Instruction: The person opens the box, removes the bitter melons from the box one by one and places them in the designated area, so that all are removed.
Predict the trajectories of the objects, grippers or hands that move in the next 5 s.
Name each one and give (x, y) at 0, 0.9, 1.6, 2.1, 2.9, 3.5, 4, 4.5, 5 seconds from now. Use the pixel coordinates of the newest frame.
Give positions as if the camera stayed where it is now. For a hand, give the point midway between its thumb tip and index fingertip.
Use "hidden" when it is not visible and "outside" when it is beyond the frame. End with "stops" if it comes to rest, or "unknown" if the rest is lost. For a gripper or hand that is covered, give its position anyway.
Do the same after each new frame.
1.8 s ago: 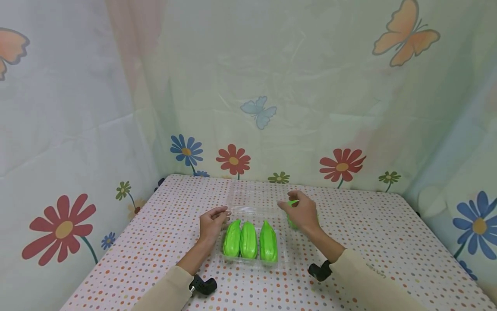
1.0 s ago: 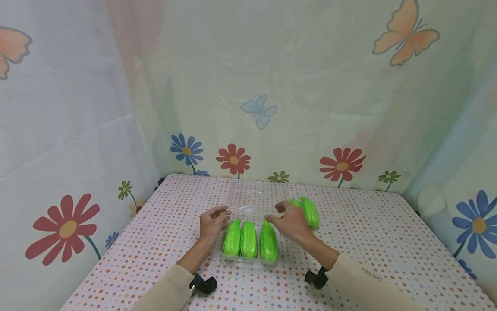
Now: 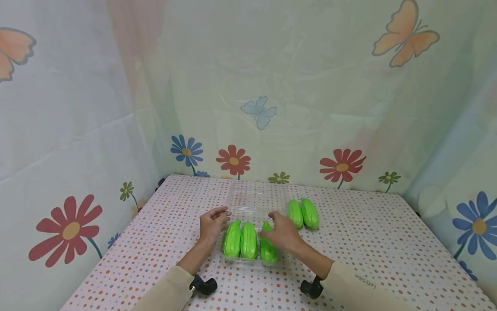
green bitter melon: (268, 244) (268, 244) (267, 243) (267, 242) (267, 235) (265, 229) (268, 222) (269, 216) (272, 208)
right hand: (275, 224) (275, 230) (274, 232) (274, 227) (272, 223) (270, 221) (273, 216) (274, 209) (276, 203)

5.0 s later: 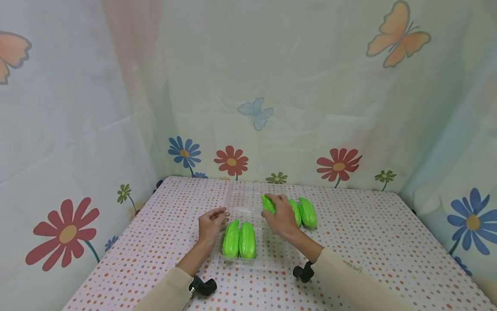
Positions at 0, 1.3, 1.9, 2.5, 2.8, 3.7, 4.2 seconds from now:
green bitter melon: (270, 208) (295, 192) (308, 191) (317, 191) (320, 194) (319, 204) (319, 208)
right hand: (274, 203) (301, 186) (314, 185) (325, 187) (329, 189) (328, 196) (329, 198)

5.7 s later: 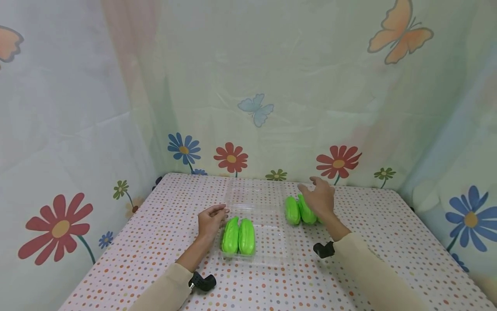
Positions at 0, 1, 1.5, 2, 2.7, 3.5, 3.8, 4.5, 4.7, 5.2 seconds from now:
green bitter melon: (247, 237) (247, 237) (247, 237) (247, 238) (247, 238) (250, 234) (251, 233) (249, 219) (251, 216) (251, 214)
right hand: (317, 181) (264, 210) (257, 220) (253, 227) (252, 228) (254, 220) (256, 219) (257, 214) stops

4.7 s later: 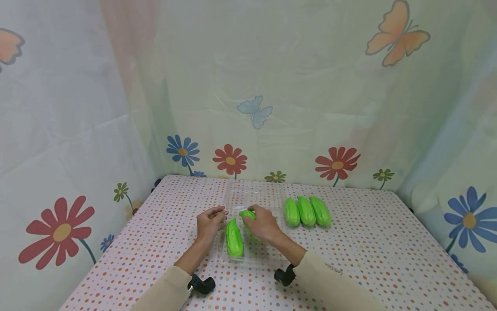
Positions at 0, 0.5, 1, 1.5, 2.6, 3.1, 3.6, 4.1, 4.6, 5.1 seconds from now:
green bitter melon: (250, 218) (251, 216) (255, 214) (259, 212) (279, 206) (291, 198) (301, 196) (310, 194) (316, 191) (325, 191)
right hand: (257, 214) (257, 212) (262, 210) (267, 206) (287, 198) (300, 192) (311, 191) (319, 188) (326, 185) (335, 186)

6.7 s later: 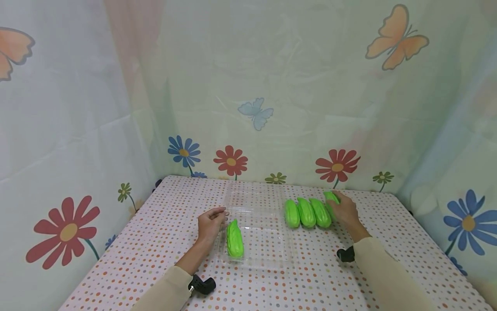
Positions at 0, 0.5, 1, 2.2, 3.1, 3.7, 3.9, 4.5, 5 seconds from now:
green bitter melon: (332, 201) (332, 207) (332, 211) (335, 214) stops
right hand: (343, 195) (342, 198) (344, 200) (329, 188) (294, 189) (262, 216) (257, 221) (250, 229) (246, 234)

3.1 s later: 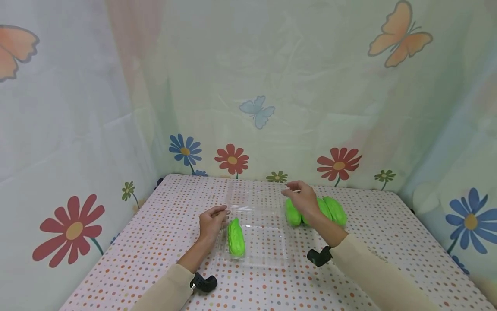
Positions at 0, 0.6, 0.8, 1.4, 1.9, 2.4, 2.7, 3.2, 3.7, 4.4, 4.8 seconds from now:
green bitter melon: (236, 238) (236, 238) (236, 238) (236, 238) (234, 238) (233, 238) (233, 237) (235, 236) (238, 234) (245, 222) (249, 218)
right hand: (295, 188) (263, 214) (259, 219) (251, 227) (247, 232) (243, 237) (243, 236) (243, 234) (244, 226) (249, 215) (253, 208)

